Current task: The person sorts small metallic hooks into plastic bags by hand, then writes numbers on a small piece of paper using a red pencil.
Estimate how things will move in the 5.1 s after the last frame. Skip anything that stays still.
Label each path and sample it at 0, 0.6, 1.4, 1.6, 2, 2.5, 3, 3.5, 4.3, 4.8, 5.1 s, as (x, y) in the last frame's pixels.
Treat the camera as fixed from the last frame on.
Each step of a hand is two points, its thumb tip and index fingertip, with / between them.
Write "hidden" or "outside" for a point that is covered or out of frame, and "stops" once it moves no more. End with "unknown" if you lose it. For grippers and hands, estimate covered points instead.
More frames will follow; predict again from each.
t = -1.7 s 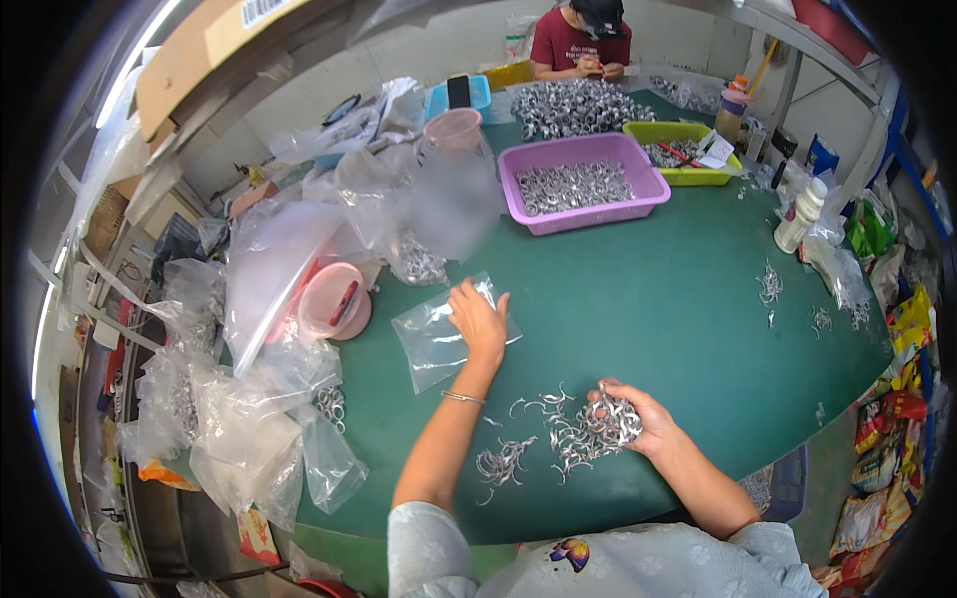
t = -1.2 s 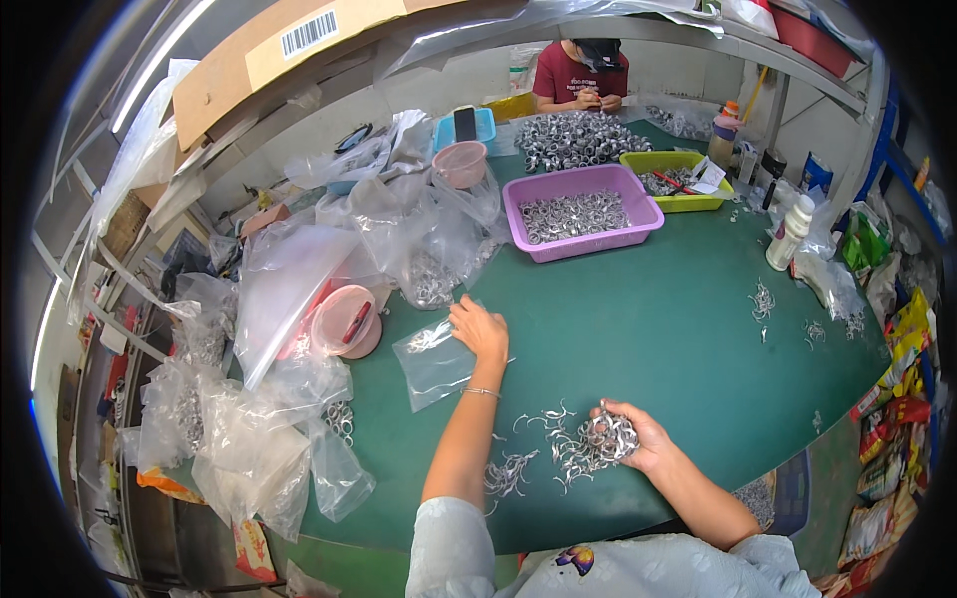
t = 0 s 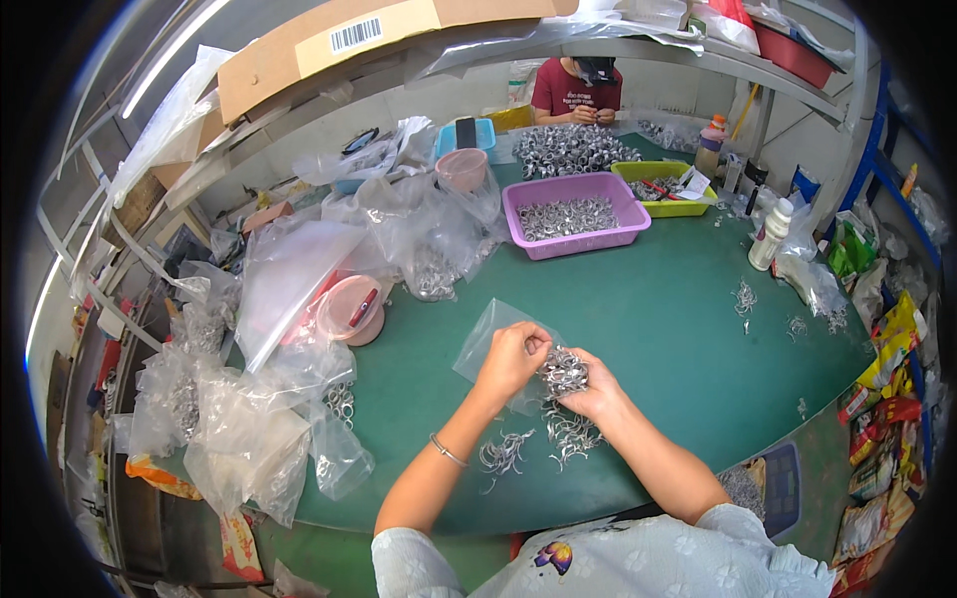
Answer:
clear plastic bag: (493, 344) (505, 325) (559, 324) (551, 304) (594, 309) (578, 314) stops
handful of metal hooks: (564, 371) (582, 360) (550, 345) (543, 331) stops
pile of metal hooks: (564, 435) (564, 435) (564, 435) (564, 435) (564, 435) (560, 437) (570, 442) (577, 458) (563, 451) stops
left hand: (548, 345)/(545, 338) (580, 336)/(578, 336) (563, 275)/(560, 260) (539, 250)/(535, 233) (577, 302)/(572, 282) (541, 461)/(527, 429) (554, 438)/(545, 410) (590, 526)/(612, 525) (579, 505)/(611, 503) (588, 508)/(613, 507) (596, 500)/(629, 507)
right hand: (563, 346)/(554, 346) (587, 346)/(568, 338) (558, 288)/(543, 293) (552, 286)/(544, 279) (594, 407)/(588, 382) (566, 451)/(547, 425) (569, 438)/(549, 416) (602, 483)/(583, 442) (613, 542)/(601, 529) (613, 553)/(596, 542) (549, 481)/(531, 451)

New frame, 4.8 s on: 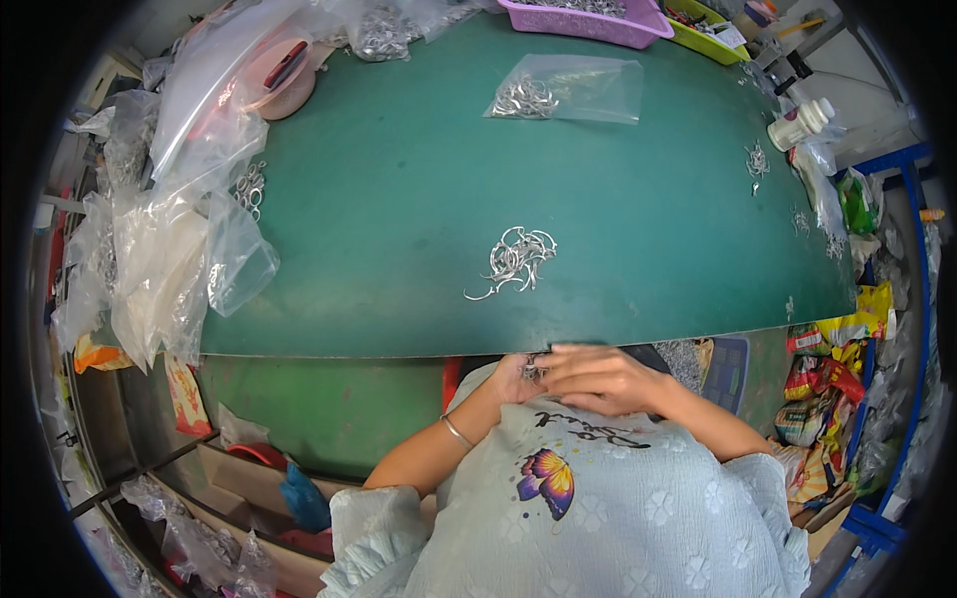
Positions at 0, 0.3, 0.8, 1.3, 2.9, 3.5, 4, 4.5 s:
clear plastic bag: (568, 90) (568, 90) (568, 90) (568, 90) (573, 94) (574, 91) (565, 104) (560, 107)
pile of metal hooks: (517, 259) (512, 263) (551, 363) (556, 376) (516, 282) (608, 158) (584, 162) (590, 148)
left hand: (538, 338)/(569, 344) (551, 329)/(587, 348) (541, 326)/(574, 334) (547, 326)/(593, 342) (531, 247)/(554, 233) (620, 121)/(637, 113) (585, 129)/(590, 116) (571, 112)/(575, 109)
right hand: (567, 406)/(549, 388) (498, 292)/(479, 246) (563, 377)/(539, 356) (513, 358)/(487, 328) (626, 112)/(627, 116) (621, 132)/(621, 144) (615, 148)/(608, 157) (612, 161)/(606, 166)

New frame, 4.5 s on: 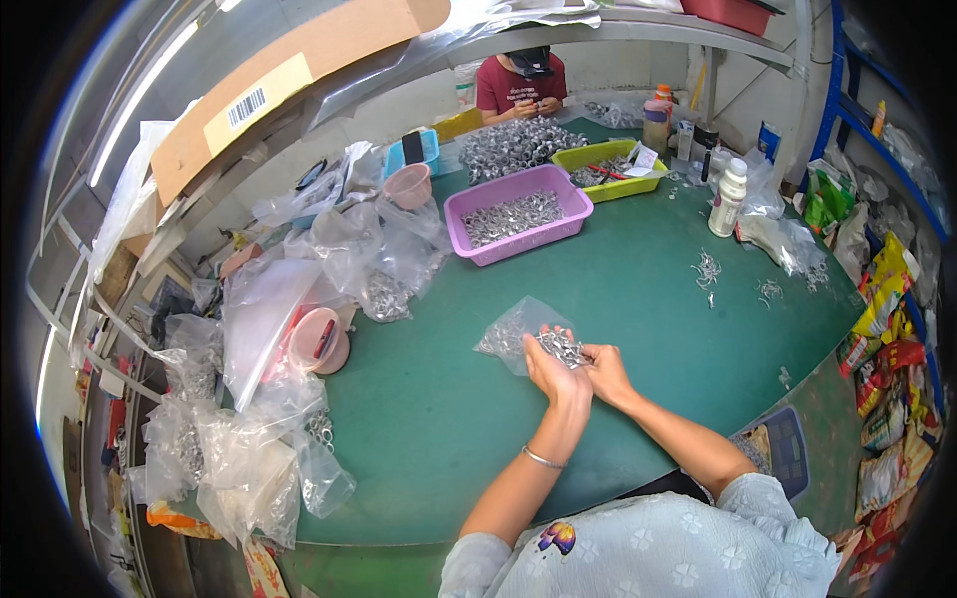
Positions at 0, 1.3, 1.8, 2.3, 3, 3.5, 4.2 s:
clear plastic bag: (522, 332) (518, 334) (525, 334) (433, 296) (436, 335) stops
pile of metal hooks: (561, 347) (529, 342) (523, 337) (441, 315) (429, 336) stops
clear plastic bag: (325, 478) (325, 478) (325, 478) (325, 478) (325, 478) (365, 442) (585, 349)
left hand: (528, 336)/(533, 329) (561, 374)/(524, 363) (524, 337)/(489, 327) (395, 272)/(372, 261) (341, 491)/(311, 472) (351, 478)/(343, 464) (579, 374)/(594, 361)
right hand: (576, 355)/(574, 359) (548, 340)/(543, 335) (573, 324)/(585, 329) (461, 240)/(470, 249) (516, 345)/(512, 342) (601, 377)/(593, 365) (694, 276)/(706, 250)

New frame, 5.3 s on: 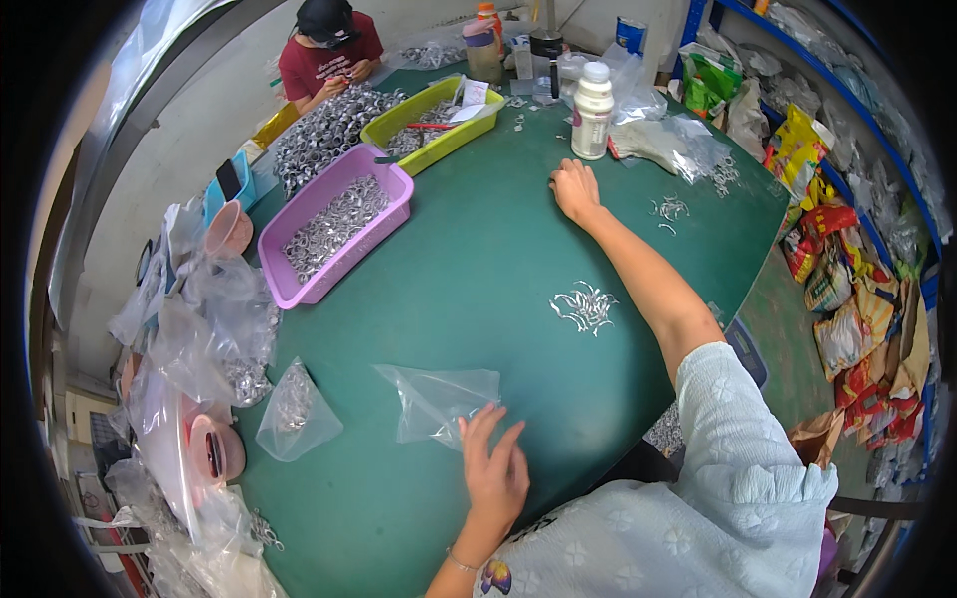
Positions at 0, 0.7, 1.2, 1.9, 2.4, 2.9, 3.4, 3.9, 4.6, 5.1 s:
single metal hook: hidden (536, 434) (545, 494) (549, 517) (555, 528) (560, 543) (563, 543) (563, 538) (576, 389) (580, 281)
left hand: (509, 445)/(522, 426) (538, 453)/(515, 428) (532, 506)/(529, 495) (540, 525)/(531, 512) (546, 536)/(539, 524) (542, 544)/(548, 537) (547, 548)/(550, 541) (550, 543)/(545, 536) (547, 460)/(540, 433) (558, 444)/(560, 426)
right hand: (555, 182)/(556, 177) (555, 419)/(532, 407) (570, 483)/(560, 472) (573, 518)/(570, 532) (588, 527)/(576, 541) (594, 540)/(579, 558) (591, 539)/(584, 557) (584, 528)/(583, 519) (596, 389)/(597, 381) (589, 282)/(593, 275)

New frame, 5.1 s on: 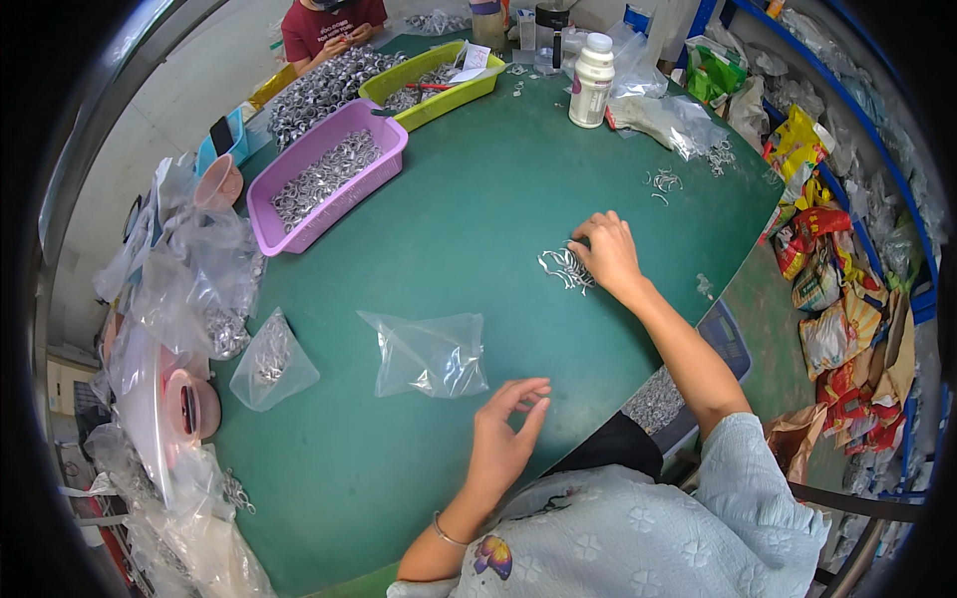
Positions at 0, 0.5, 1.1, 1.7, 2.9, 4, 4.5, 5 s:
clear plastic bag: (428, 354) (428, 354) (428, 354) (428, 354) (428, 354) (428, 354) (421, 347) (422, 334)
single metal hook: hidden hidden (546, 327) (545, 416) (541, 465) (598, 303) (597, 246) hidden
left hand: (541, 402)/(544, 383) (541, 403)/(544, 383) (518, 398)/(520, 374) (525, 436)/(528, 419) (532, 475)/(526, 452) (502, 398)/(463, 367) (471, 370)/(448, 340) (442, 366)/(441, 346)
right hand: (579, 244)/(583, 238) (591, 241)/(589, 236) (554, 327)/(529, 323) (547, 411)/(543, 408) (556, 468)/(548, 469) (601, 311)/(603, 306) (604, 248)/(606, 245) (568, 277)/(573, 236)

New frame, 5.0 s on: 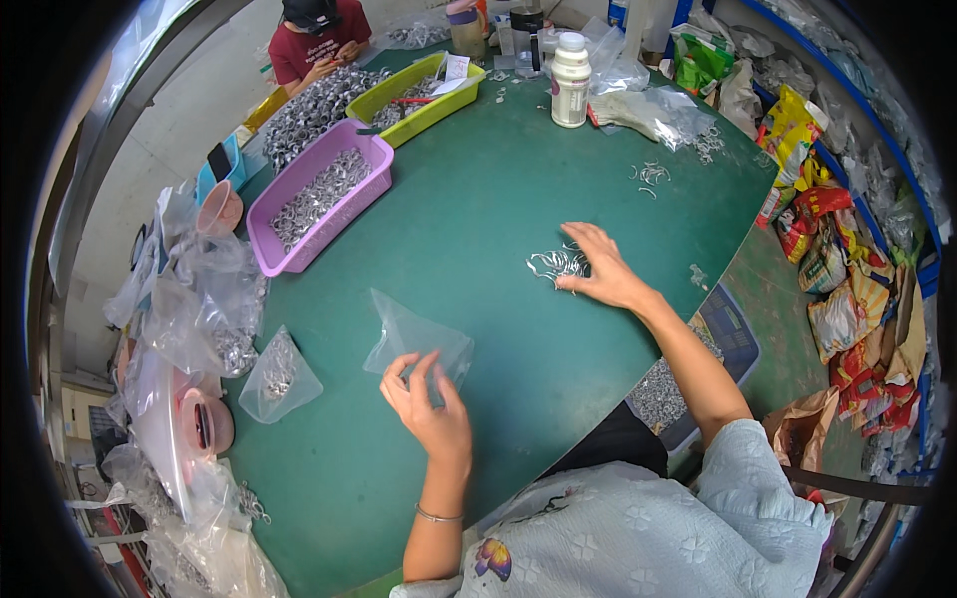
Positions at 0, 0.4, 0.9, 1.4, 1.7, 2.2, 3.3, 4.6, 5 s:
clear plastic bag: (419, 342) (424, 351) (428, 359) (428, 359) (428, 359) (428, 359) (428, 359) (372, 309) (354, 374)
small pile of metal hooks: (558, 266) (549, 281) (560, 285) (548, 357) (576, 395) (598, 437) (522, 425) (389, 320) (371, 371)
left hand: (437, 373)/(434, 354) (429, 384)/(419, 362) (563, 416)/(566, 380) (525, 322)/(546, 309) (568, 359)/(585, 358) (587, 408)/(612, 406) (500, 394)/(520, 389) (340, 356)/(336, 351) (317, 416)/(312, 413)
right hand: (560, 278)/(563, 238) (538, 292)/(543, 279) (539, 266)/(544, 269) (536, 350)/(540, 347) (577, 279)/(568, 259) (595, 421)/(576, 398) (515, 381)/(508, 362) (391, 337)/(404, 333) outside

